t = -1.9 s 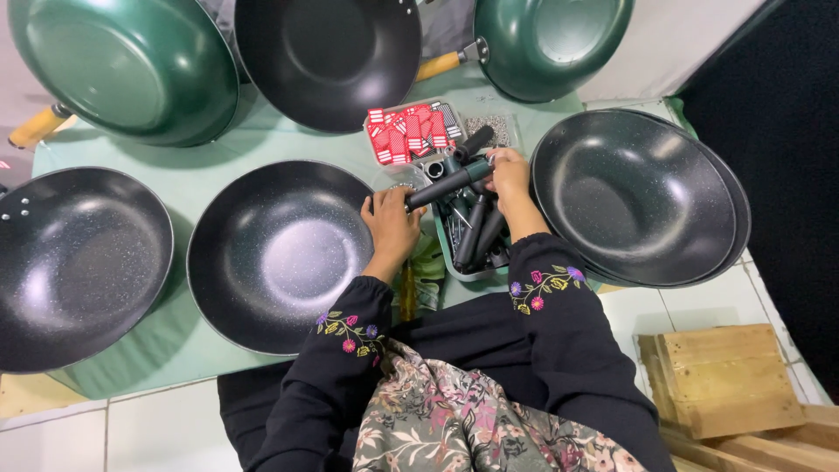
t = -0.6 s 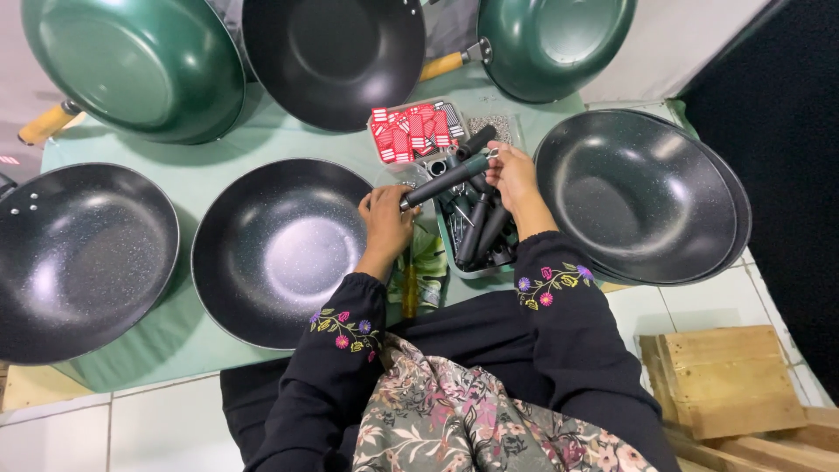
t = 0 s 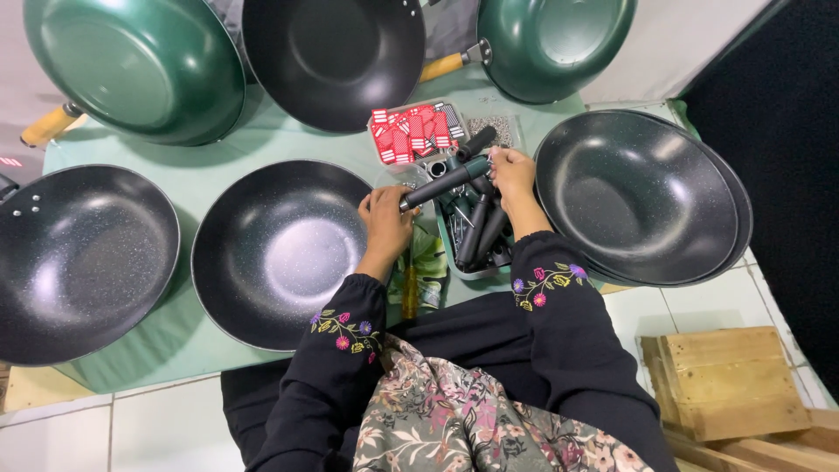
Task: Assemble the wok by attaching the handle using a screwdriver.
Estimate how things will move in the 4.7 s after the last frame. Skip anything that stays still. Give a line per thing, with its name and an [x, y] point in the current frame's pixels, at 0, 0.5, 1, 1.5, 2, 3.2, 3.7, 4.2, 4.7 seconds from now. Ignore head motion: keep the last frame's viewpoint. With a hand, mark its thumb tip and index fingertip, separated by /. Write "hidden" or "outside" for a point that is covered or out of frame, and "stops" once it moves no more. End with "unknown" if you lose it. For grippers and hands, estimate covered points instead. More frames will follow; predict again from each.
right hand: [494, 147]/[491, 153] [496, 151]/[487, 151] [497, 152]/[486, 154] [493, 153]/[487, 146] [480, 158]/[489, 138] [468, 158]/[487, 147] [497, 158]/[496, 139] [491, 159]/[491, 139] [498, 153]/[489, 146]

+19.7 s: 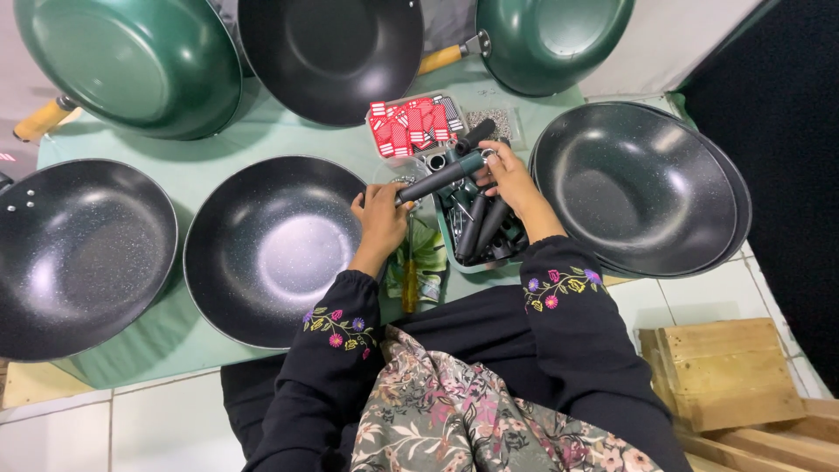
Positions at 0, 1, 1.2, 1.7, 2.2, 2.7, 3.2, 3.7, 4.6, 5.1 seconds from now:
black speckled wok: [283, 252] [283, 251] [283, 251] [283, 252] [287, 251] [285, 235] [243, 224] stops
metal eye bolt: [488, 155] [491, 155] [491, 156] [492, 157] [489, 161] [485, 166] [481, 172] stops
left hand: [409, 204]/[405, 192] [410, 208]/[405, 193] [412, 209]/[406, 193] [415, 210]/[406, 192] [385, 208]/[391, 188] [384, 215]/[387, 197] [413, 156]/[416, 144] [426, 121]/[427, 110] [444, 123]/[440, 117] [449, 124]/[450, 110]
right hand: [493, 156]/[480, 145] [485, 148]/[489, 166] [486, 149]/[489, 165] [486, 149]/[490, 161] [494, 156]/[493, 165] [499, 164]/[499, 172] [500, 118]/[499, 116] [481, 107]/[475, 110] [475, 107]/[469, 111] [478, 95]/[472, 101]

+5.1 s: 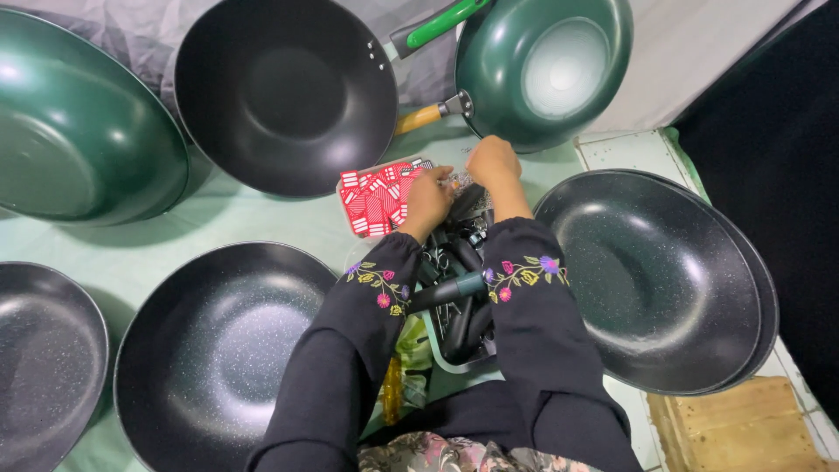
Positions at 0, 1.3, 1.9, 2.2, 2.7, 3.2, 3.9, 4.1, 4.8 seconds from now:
red and white patterned tag: hidden hidden [418, 172] [422, 174] [427, 170] [432, 173] [426, 178] [419, 183] [401, 341]
small metal ball chain: hidden hidden hidden hidden hidden hidden [469, 154] [459, 154] [433, 274]
left hand: [451, 185]/[451, 170] [416, 192]/[395, 175] [410, 180]/[398, 173] [414, 170]/[407, 170] [422, 173]/[421, 159] [429, 178]/[429, 165] [432, 180]/[427, 169] [422, 187]/[418, 173] [399, 342]/[378, 299]
right hand: [481, 163]/[474, 168] [473, 141]/[460, 136] [473, 130]/[461, 123] [466, 134]/[458, 126] [476, 166]/[477, 165] [483, 165]/[478, 167] [468, 144]/[465, 146] [459, 141]/[457, 142] [439, 261]/[437, 260]

